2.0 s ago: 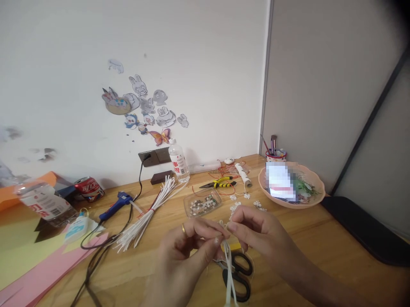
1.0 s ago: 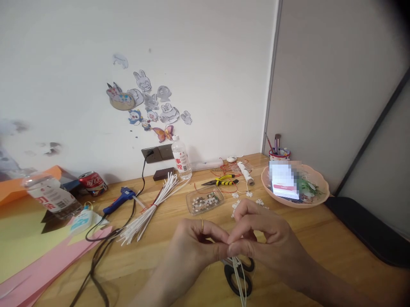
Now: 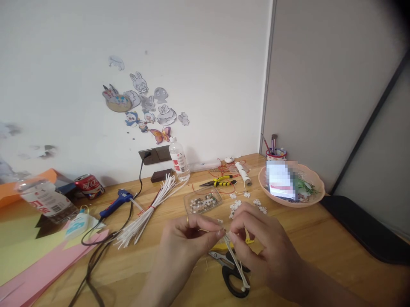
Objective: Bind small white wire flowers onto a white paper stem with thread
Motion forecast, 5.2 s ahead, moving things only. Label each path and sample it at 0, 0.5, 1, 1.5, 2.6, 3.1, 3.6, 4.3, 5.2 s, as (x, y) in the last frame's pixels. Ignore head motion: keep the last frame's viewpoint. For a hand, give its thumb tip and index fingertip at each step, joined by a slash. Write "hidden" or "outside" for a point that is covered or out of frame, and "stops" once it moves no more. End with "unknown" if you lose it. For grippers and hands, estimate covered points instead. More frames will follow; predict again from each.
white paper stem bundle with thread: (236, 260) (234, 269) (222, 268) (223, 269) (216, 263) (223, 243) (220, 242) (221, 234) (218, 222)
left hand: (224, 232)/(222, 235) (222, 233)/(217, 233) (214, 242)/(220, 253) (214, 246)/(224, 255) (216, 238)/(229, 238) (220, 228)/(220, 232) (221, 223)/(221, 226) (214, 219)/(216, 223) (207, 219)/(209, 227)
right hand: (237, 236)/(240, 244) (233, 235)/(221, 227) (229, 229)/(222, 232) (232, 230)/(225, 237) (239, 234)/(229, 236) (254, 256)/(236, 249) (255, 250)/(233, 241) (247, 230)/(234, 227) (235, 223)/(237, 229)

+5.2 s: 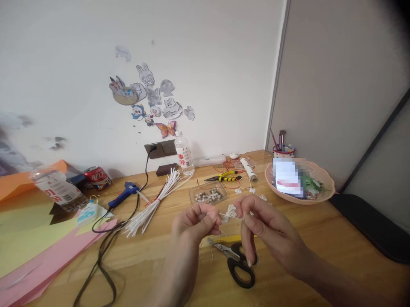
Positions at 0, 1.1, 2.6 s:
white paper stem bundle with thread: (228, 215) (219, 202) (210, 178)
black-handled scissors: (235, 258) (237, 259) (240, 200)
left hand: (217, 211)/(219, 219) (221, 209)/(213, 204) (213, 181)/(206, 175)
right hand: (246, 215)/(248, 222) (236, 261)/(232, 251) (237, 212)/(231, 196)

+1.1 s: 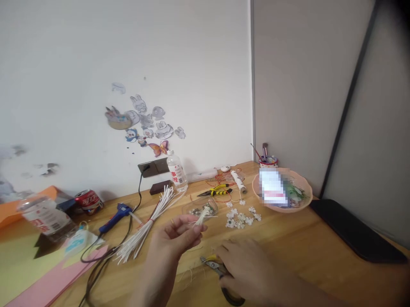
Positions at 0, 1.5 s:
white paper stem bundle with thread: (202, 218) (195, 196)
black-handled scissors: (224, 275) (224, 213)
left hand: (203, 225)/(197, 220) (197, 198)/(192, 193)
right hand: (224, 276)/(220, 266) (221, 226)/(217, 210)

